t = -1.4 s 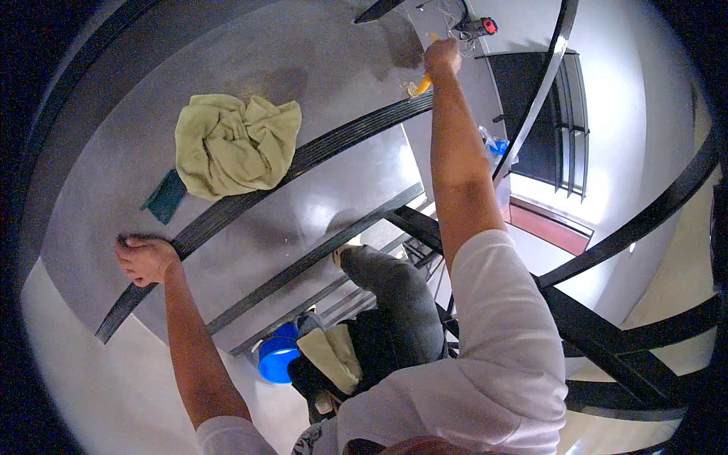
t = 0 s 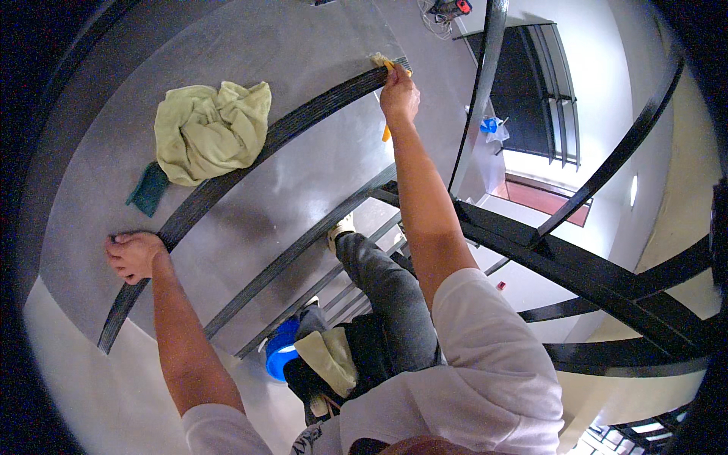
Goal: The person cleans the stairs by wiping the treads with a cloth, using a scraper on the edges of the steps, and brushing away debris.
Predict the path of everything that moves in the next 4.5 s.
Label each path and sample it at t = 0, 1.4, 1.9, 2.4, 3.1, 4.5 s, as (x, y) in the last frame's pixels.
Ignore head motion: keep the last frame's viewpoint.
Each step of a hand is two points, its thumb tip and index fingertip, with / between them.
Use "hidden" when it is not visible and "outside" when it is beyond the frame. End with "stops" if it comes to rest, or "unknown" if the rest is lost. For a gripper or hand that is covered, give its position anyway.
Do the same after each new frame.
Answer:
yellow scraper: (390, 68) (374, 73) (367, 70) (369, 66) (366, 74) (372, 68)
right hand: (392, 72)/(395, 68) (359, 77)/(380, 81) (349, 68)/(371, 77) stops

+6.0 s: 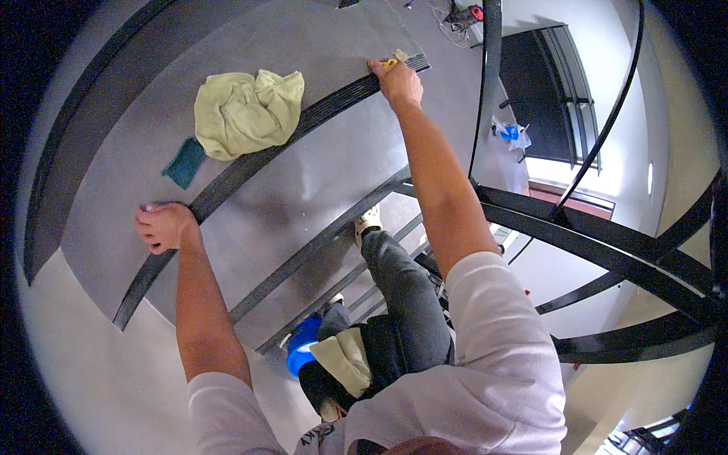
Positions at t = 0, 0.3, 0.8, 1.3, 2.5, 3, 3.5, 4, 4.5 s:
yellow scraper: (391, 64) (390, 63) (392, 59) (404, 33) (383, 76) (404, 43) (376, 84) (435, 60) (410, 60)
right hand: (370, 62)/(392, 72) (370, 58)/(392, 71) (370, 55)/(390, 69) (382, 34)/(402, 46) (372, 68)/(389, 71) (387, 43)/(405, 47) (364, 76)/(382, 81) (423, 54)/(434, 58) (411, 60)/(415, 64)

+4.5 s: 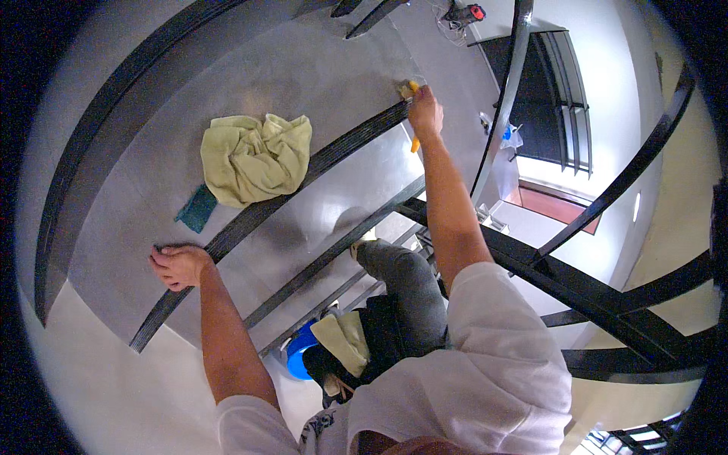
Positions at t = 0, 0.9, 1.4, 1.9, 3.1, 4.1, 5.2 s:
yellow scraper: (415, 90) (411, 92) (427, 107) (411, 112) (414, 106) (408, 105) (405, 105)
right hand: (417, 91)/(419, 94) (416, 92)/(418, 94) (422, 104)/(436, 104) (405, 111)/(407, 105) (408, 106)/(411, 101) (402, 104)/(407, 104) (394, 105)/(411, 105)

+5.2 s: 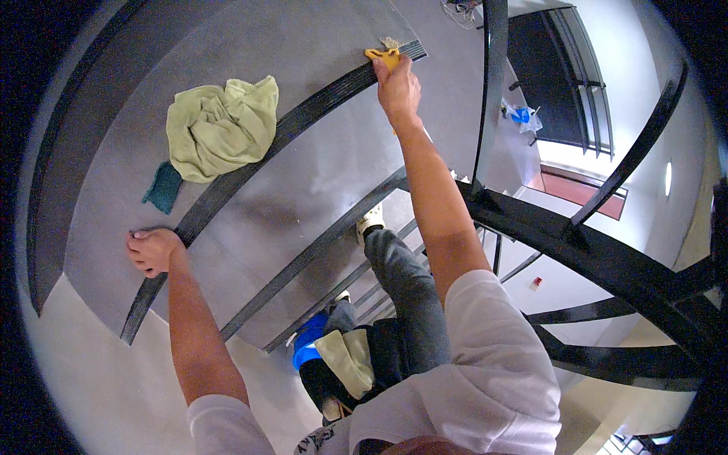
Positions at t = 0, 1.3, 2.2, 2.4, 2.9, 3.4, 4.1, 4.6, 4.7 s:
yellow scraper: (390, 60) (384, 67) (381, 56) (378, 61) (383, 56) (384, 54) (377, 44) (404, 103) (371, 167)
right hand: (377, 60)/(399, 61) (377, 72)/(396, 74) (365, 56)/(387, 68) (362, 60)/(384, 72) (366, 52)/(388, 68) (370, 47)/(392, 62) (368, 41)/(392, 54) (389, 115)/(399, 124) (365, 174)/(377, 173)

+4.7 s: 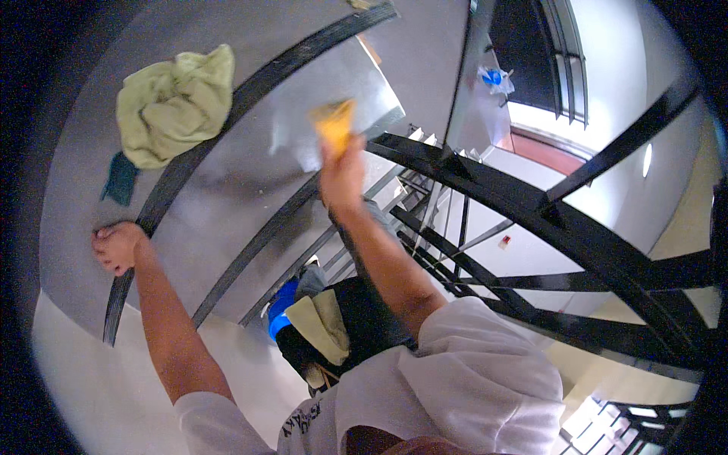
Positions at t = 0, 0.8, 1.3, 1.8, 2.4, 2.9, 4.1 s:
yellow scraper: (337, 132) (301, 196) (306, 183) (301, 184) (300, 186) (301, 185) (360, 23)
left hand: (102, 230)/(96, 235) (287, 56)/(282, 34) (346, 8)/(350, 2) (345, 9)/(347, 4) (359, 6)/(355, 4) (355, 11)/(353, 4) (99, 227)/(89, 249)
right hand: (330, 140)/(343, 138) (300, 206)/(312, 195) (306, 194)/(317, 180) (301, 195)/(312, 178) (300, 197)/(311, 182) (301, 196)/(314, 182) (354, 29)/(371, 22)

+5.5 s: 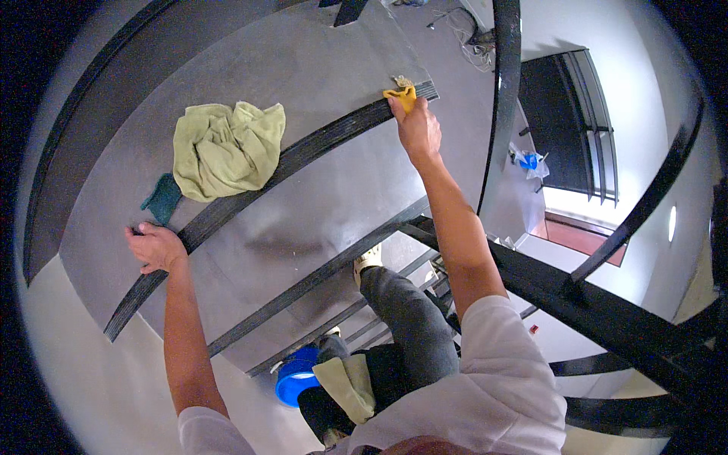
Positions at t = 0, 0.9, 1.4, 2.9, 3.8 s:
yellow scraper: (406, 101) (427, 100) (422, 98) hidden (426, 91)
left hand: (142, 224)/(129, 229) (144, 214)/(128, 217) stops
right hand: (392, 100)/(416, 106) (418, 109)/(427, 94) (415, 104)/(416, 92) unknown

